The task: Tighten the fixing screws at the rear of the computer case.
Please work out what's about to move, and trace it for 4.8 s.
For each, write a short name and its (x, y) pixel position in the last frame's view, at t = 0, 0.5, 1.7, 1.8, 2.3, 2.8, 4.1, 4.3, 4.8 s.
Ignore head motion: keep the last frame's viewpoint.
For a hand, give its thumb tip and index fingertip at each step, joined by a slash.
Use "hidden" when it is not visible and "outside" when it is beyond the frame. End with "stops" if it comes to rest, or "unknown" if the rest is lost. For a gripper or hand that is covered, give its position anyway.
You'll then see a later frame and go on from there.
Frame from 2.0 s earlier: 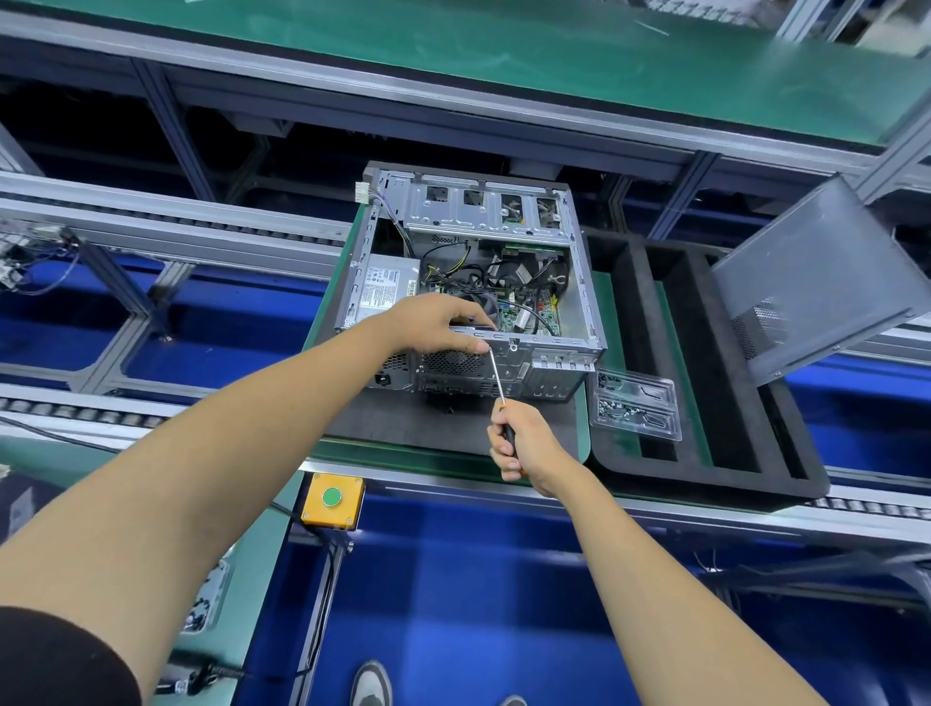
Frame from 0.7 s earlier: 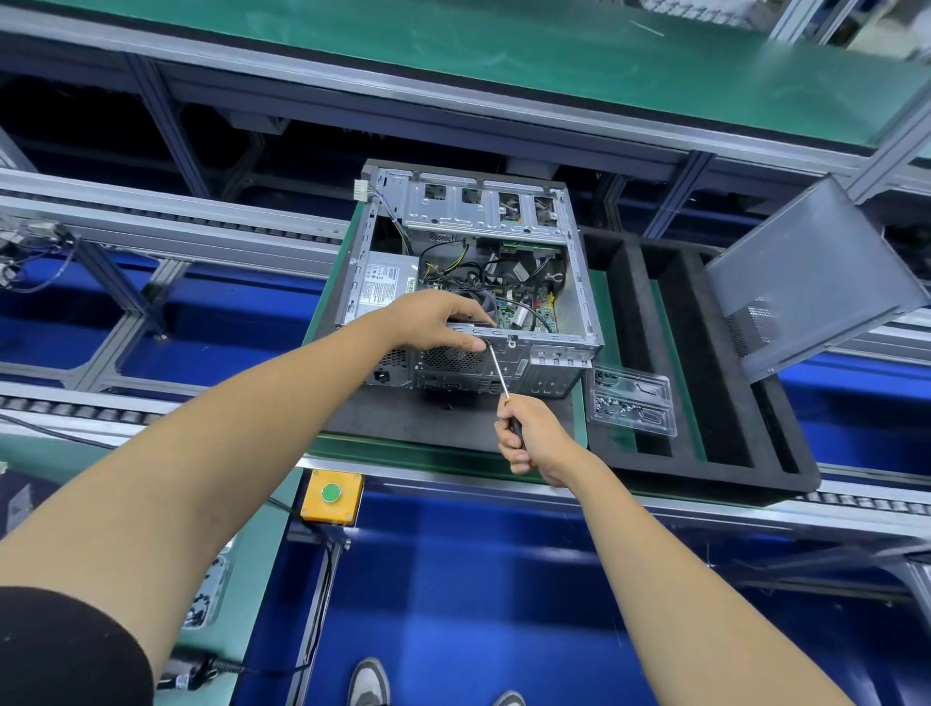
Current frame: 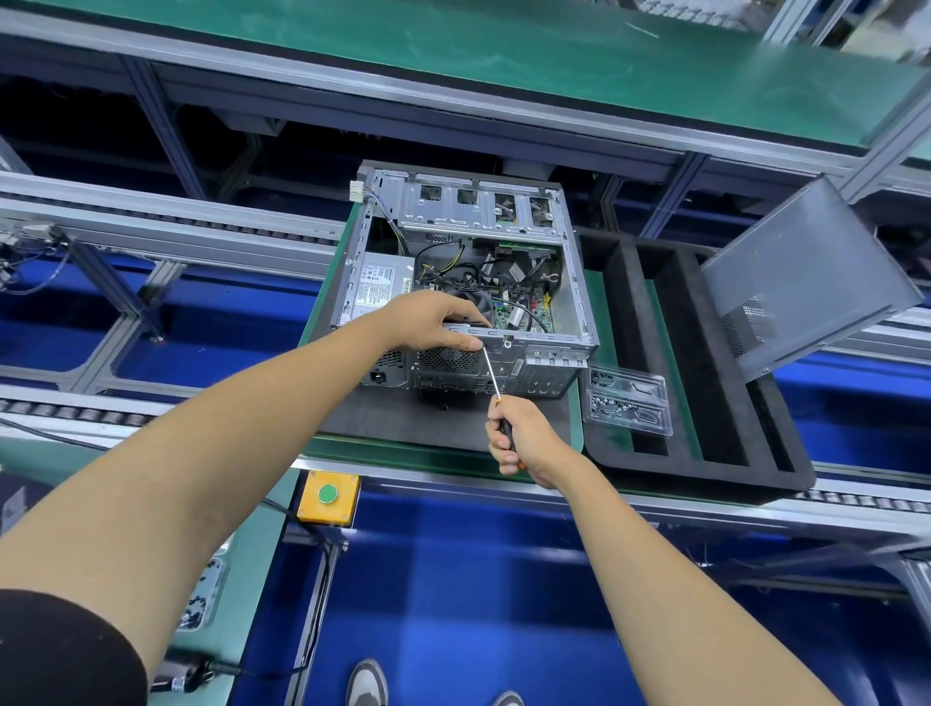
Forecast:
left hand: (483, 345)/(487, 325) (481, 345)/(487, 325) (481, 346)/(489, 325) (481, 344)/(489, 326) (480, 340)/(486, 325) (468, 318)/(482, 324) stops
right hand: (493, 418)/(500, 425) (483, 418)/(488, 427) (477, 416)/(471, 417) (478, 415)/(479, 416) (484, 414)/(473, 415) (482, 410)/(477, 416) (481, 409)/(488, 412) stops

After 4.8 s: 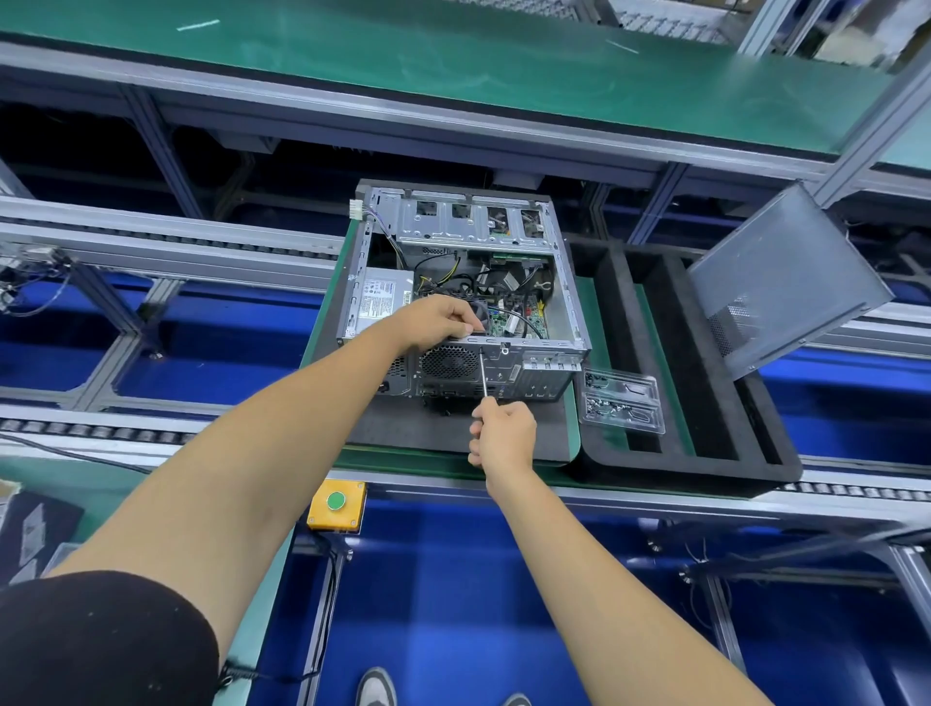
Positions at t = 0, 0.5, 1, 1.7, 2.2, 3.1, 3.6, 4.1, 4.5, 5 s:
left hand: (468, 330)/(479, 335) (467, 332)/(481, 335) (467, 332)/(482, 336) (466, 332)/(483, 335) (468, 330)/(482, 333) (467, 330)/(482, 332) (481, 335)/(484, 333) (474, 350)/(492, 345) (469, 350)/(481, 347) (478, 352)/(479, 345)

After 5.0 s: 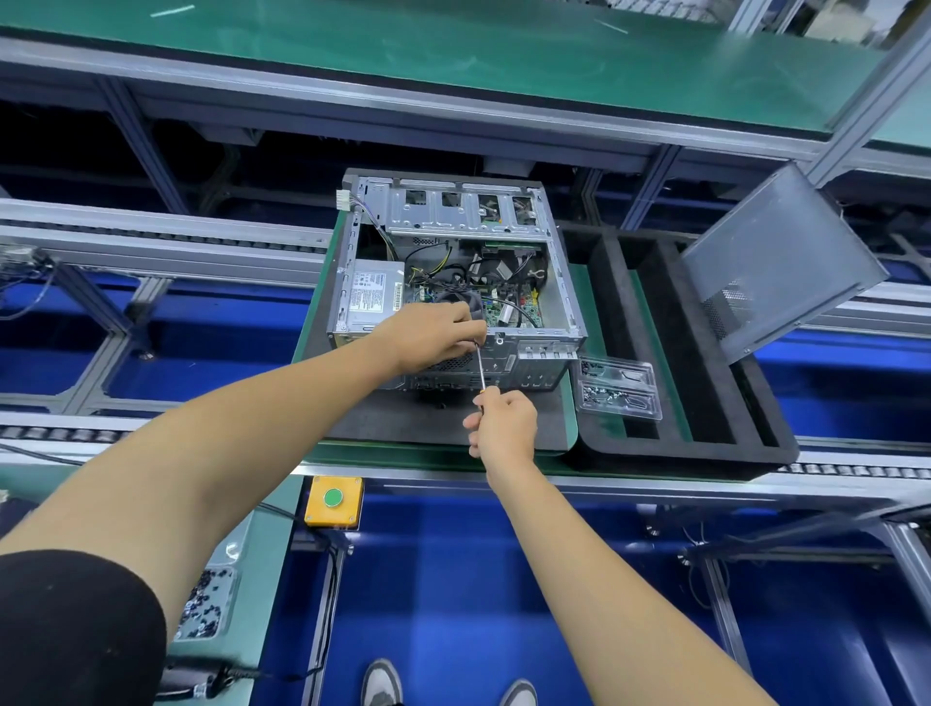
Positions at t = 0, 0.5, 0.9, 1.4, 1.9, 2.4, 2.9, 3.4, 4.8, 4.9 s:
left hand: (472, 343)/(473, 335) (474, 344)/(473, 337) (474, 342)/(475, 336) (476, 343)/(478, 336) (473, 345)/(478, 338) (470, 346)/(477, 341) (461, 355)/(485, 323) (463, 333)/(478, 323) (462, 318)/(478, 320) (462, 316)/(476, 318)

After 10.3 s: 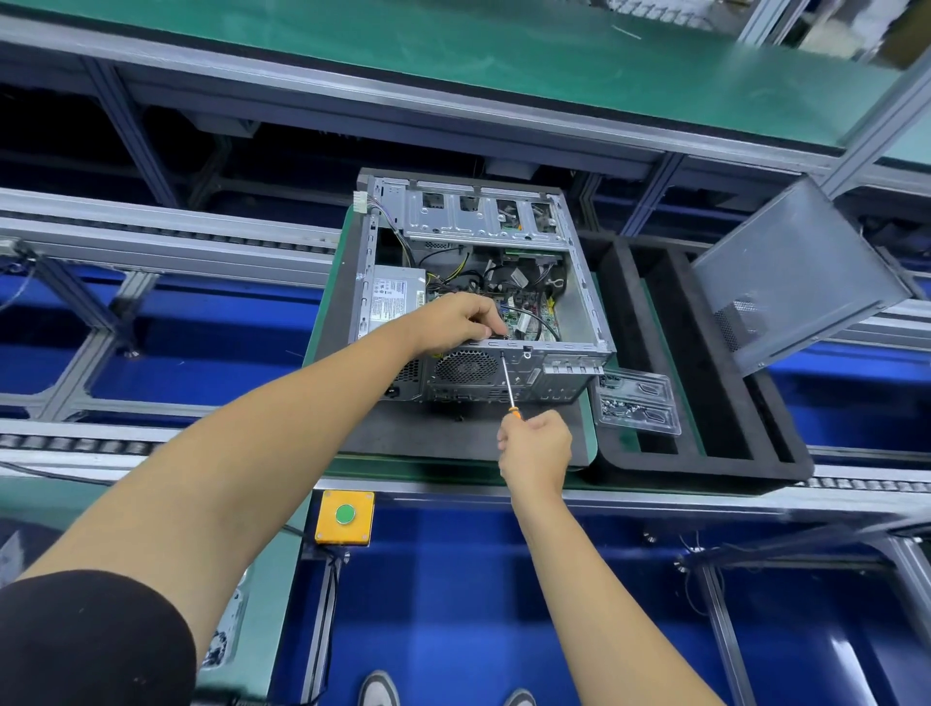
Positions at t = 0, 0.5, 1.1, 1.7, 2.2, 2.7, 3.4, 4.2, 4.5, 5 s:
right hand: (512, 422)/(517, 432) (516, 424)/(512, 435) (507, 426)/(506, 433) (497, 414)/(494, 423) (491, 423)/(508, 426) (514, 420)/(517, 432) (503, 425)/(505, 430) (509, 418)/(523, 422) (501, 418)/(508, 420) (498, 414)/(510, 417)

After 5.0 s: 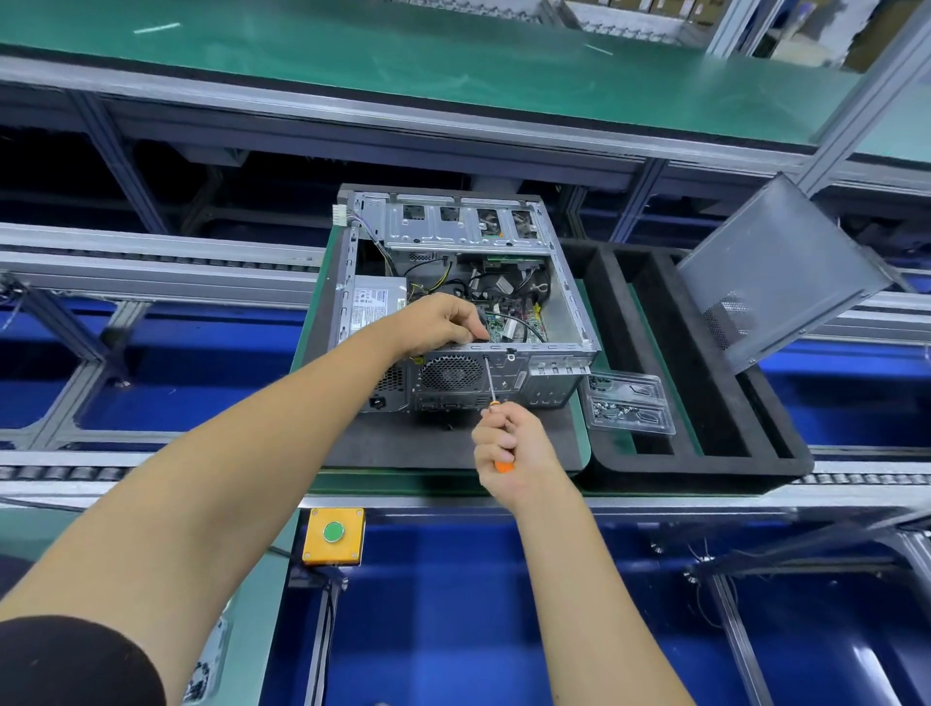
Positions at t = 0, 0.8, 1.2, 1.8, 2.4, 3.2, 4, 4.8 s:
left hand: (463, 340)/(478, 341) (464, 340)/(478, 340) (461, 340)/(476, 341) (462, 339)/(477, 342) (461, 339)/(476, 343) (463, 340)/(478, 344) (485, 363)/(492, 345) (487, 362)/(493, 343)
right hand: (483, 418)/(495, 419) (472, 426)/(465, 427) (481, 424)/(487, 426) (485, 419)/(488, 426) (484, 404)/(499, 404) (488, 428)/(495, 422) (504, 420)/(505, 431) (508, 416)/(513, 425)

